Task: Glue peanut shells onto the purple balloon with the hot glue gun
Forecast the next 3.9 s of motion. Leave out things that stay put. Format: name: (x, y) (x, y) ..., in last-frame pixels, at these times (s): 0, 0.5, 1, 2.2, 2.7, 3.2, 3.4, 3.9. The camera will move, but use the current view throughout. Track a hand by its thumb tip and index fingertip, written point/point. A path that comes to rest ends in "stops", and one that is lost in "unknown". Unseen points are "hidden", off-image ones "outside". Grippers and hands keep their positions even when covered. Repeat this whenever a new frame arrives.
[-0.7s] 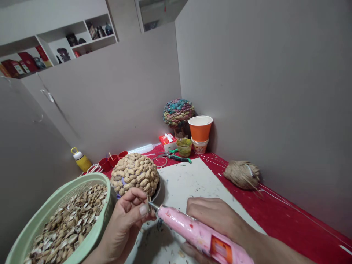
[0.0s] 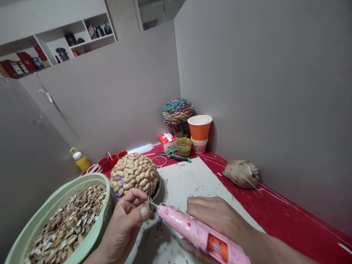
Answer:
peanut shell piece: (150, 208) (151, 208) (151, 208) (146, 203) (146, 201) (144, 198) (144, 197) (148, 204)
left hand: (150, 208)/(146, 201) (150, 207)/(146, 195) (149, 208)/(146, 195) (146, 205)/(142, 191) (145, 203)/(142, 190) (144, 201)/(140, 188) (143, 200)/(139, 188) (149, 205)/(143, 192)
right hand: (178, 231)/(200, 238) (178, 227)/(198, 235) (177, 228)/(201, 236) (180, 232)/(200, 237) (182, 232)/(201, 238) (183, 235)/(200, 240) (183, 237)/(200, 240) (183, 233)/(202, 240)

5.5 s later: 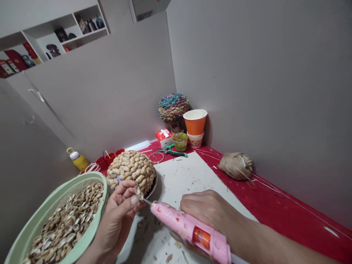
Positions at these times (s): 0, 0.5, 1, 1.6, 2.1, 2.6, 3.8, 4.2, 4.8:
pink hot glue gun: (189, 228) (197, 165) (153, 138) (151, 146) (151, 147) (148, 152) (146, 155) stops
peanut shell piece: (139, 194) (113, 197) (129, 177) hidden hidden hidden hidden hidden hidden
left hand: (139, 195)/(135, 184) (113, 199)/(108, 186) (130, 175)/(129, 175) (134, 173)/(138, 173) (136, 171)/(139, 173) (132, 173)/(136, 170) (120, 175)/(118, 164) (134, 169)/(123, 151) (132, 170)/(125, 153)
right hand: (183, 224)/(194, 231) (173, 169)/(161, 158) (144, 144)/(145, 150) (143, 153)/(148, 160) (143, 155)/(148, 160) (142, 163)/(142, 160) (140, 166)/(143, 162) (139, 167)/(139, 160) (139, 167)/(139, 160)

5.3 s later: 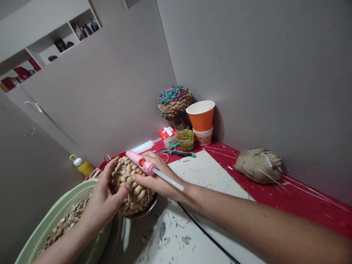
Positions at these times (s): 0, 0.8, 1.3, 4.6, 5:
pink hot glue gun: (142, 163) (142, 164) (143, 162) (189, 181) (190, 178)
purple balloon covered in peanut shells: (131, 186) (132, 186) (132, 187) (127, 193) (127, 193)
left hand: (128, 181)/(121, 159) (124, 184)/(119, 160) (127, 180)/(121, 160) outside outside/(141, 251)
right hand: (136, 177)/(138, 171) (135, 178)/(135, 171) (135, 175)/(136, 170) (171, 183)/(175, 180) (174, 181)/(177, 176)

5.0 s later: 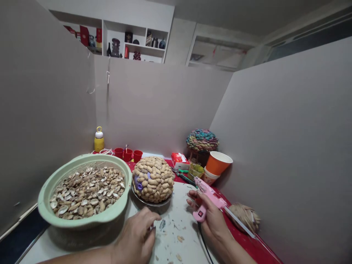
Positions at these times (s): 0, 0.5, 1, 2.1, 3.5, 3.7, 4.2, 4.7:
pink hot glue gun: (209, 196) (208, 191) (184, 171) (185, 178) (198, 171) (198, 172) (192, 175) (192, 174)
purple balloon covered in peanut shells: (153, 180) (153, 180) (153, 180) (156, 184) (161, 181) stops
left hand: (150, 231)/(161, 223) (144, 221)/(144, 195) (147, 213)/(139, 186) (154, 239)/(169, 212) unknown
right hand: (196, 191)/(195, 189) (196, 187)/(194, 185) (175, 169)/(174, 169) (175, 176)/(174, 173) (188, 168)/(187, 168) (186, 169)/(186, 170) (181, 172)/(178, 171) (181, 170)/(178, 170)

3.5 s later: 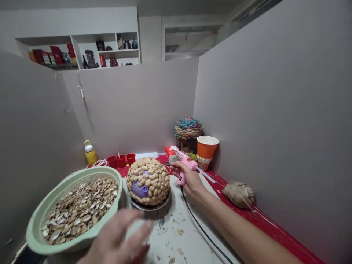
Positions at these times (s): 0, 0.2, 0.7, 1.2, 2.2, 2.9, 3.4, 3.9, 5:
pink hot glue gun: (185, 163) (185, 164) (179, 168) (179, 167) (185, 162) (183, 164) (181, 164) (180, 164) (179, 168)
purple balloon covered in peanut shells: (148, 182) (148, 182) (149, 183) (152, 181) (156, 179) (156, 180) (155, 179) (154, 179) (151, 183)
right hand: (175, 162)/(175, 163) (174, 163)/(174, 164) (169, 168)/(167, 168) (168, 166)/(166, 166) (175, 160)/(170, 159) (173, 163)/(169, 162) (171, 163)/(167, 163) (171, 162)/(167, 164) (169, 166)/(165, 165)

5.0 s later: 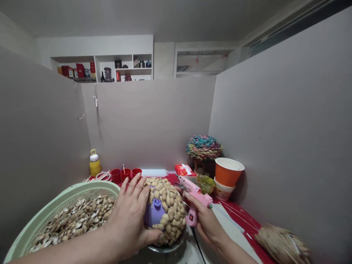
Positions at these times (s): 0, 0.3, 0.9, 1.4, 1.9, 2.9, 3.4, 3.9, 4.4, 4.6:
pink hot glue gun: (195, 195) (196, 194) (197, 191) (202, 188) (245, 177) (292, 170) (274, 171) (298, 169) (318, 168) (308, 165)
purple balloon covered in peanut shells: (159, 210) (161, 209) (165, 208) (168, 205) (176, 204) (206, 195) (211, 195) (207, 187) (162, 138) (152, 124)
left hand: (154, 231)/(151, 189) (155, 226)/(152, 187) (152, 218)/(152, 183) (154, 215)/(155, 183) (168, 215)/(153, 176) (167, 190)/(173, 189) (179, 202)/(177, 189) (170, 193)/(176, 189) (139, 160)/(156, 148) (135, 151)/(155, 141)
right hand: (183, 191)/(177, 188) (184, 191)/(178, 186) (184, 189)/(179, 185) (191, 186)/(184, 183) (227, 175)/(214, 169) (267, 167)/(263, 169) (252, 170)/(248, 167) (284, 164)/(279, 163) (294, 162)/(288, 166) (288, 161)/(281, 164)

